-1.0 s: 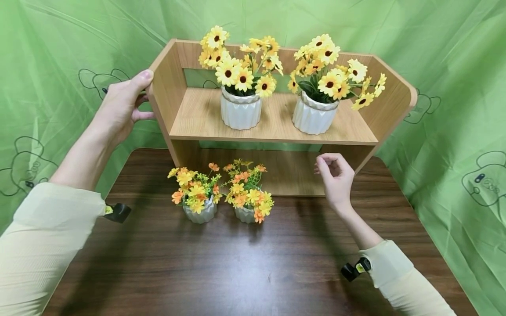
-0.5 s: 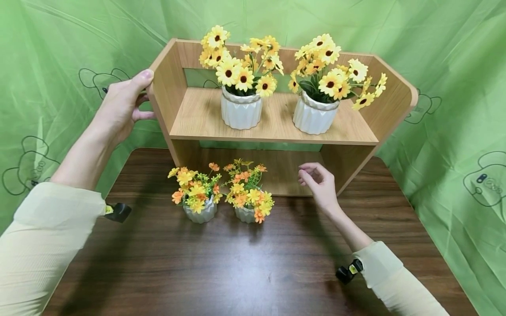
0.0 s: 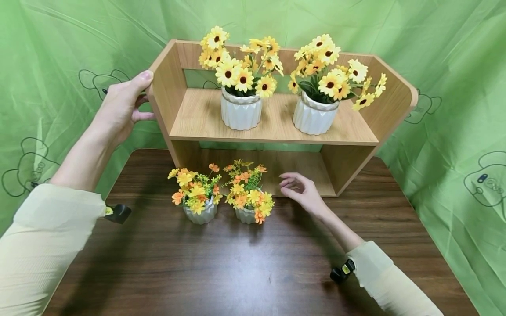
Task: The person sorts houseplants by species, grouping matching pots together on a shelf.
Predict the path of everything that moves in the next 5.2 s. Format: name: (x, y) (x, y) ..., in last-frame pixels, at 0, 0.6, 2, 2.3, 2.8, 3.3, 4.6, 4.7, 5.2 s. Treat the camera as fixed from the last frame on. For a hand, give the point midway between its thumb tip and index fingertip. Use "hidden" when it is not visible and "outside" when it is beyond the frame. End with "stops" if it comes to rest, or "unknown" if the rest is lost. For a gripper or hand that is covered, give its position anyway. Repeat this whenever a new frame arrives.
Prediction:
small white pot with orange and yellow flowers: (248, 197) (248, 197) (248, 197) (249, 197) (256, 196) (268, 190) (291, 174) (292, 173) (296, 171)
right hand: (281, 184) (264, 199) (253, 201) (254, 200) (262, 199) (274, 194) (293, 180) (294, 178) (297, 172)

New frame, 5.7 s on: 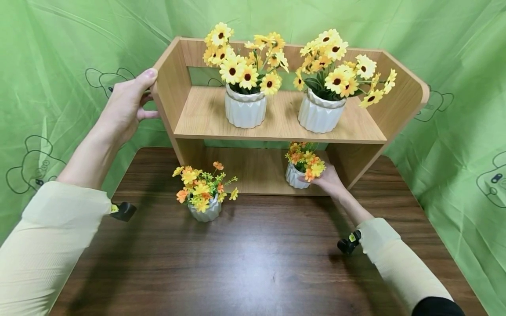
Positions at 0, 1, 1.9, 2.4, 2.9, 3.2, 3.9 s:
right hand: (303, 168) (303, 168) (304, 167) (302, 170) (305, 170) (307, 171) (314, 179)

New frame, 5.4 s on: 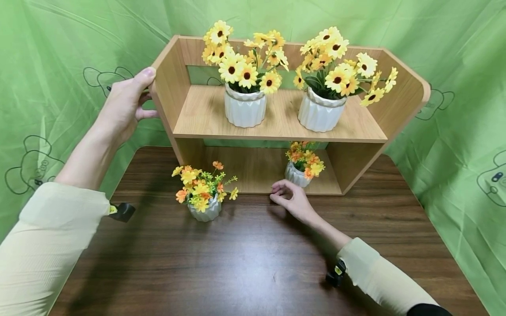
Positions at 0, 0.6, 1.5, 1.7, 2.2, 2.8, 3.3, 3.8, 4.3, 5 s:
small white pot with orange and yellow flowers: (202, 194) (202, 194) (202, 194) (202, 194) (201, 193) (201, 193) (201, 194) (204, 194) (211, 192) (224, 180)
right hand: (271, 194) (245, 194) (220, 196) (214, 196) (207, 202) (202, 203) (203, 203) (205, 203) (212, 201) (229, 187)

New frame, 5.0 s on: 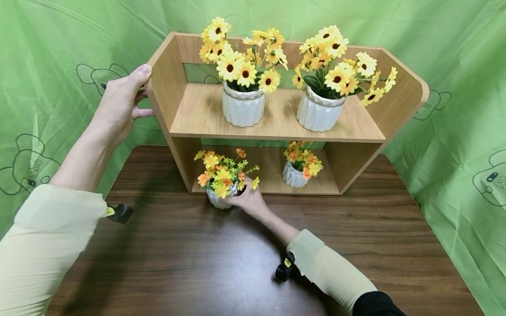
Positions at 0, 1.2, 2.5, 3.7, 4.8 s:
small white pot with orange and yellow flowers: (222, 180) (242, 164) stops
right hand: (227, 187) (248, 166) (243, 164) (246, 168) (251, 177)

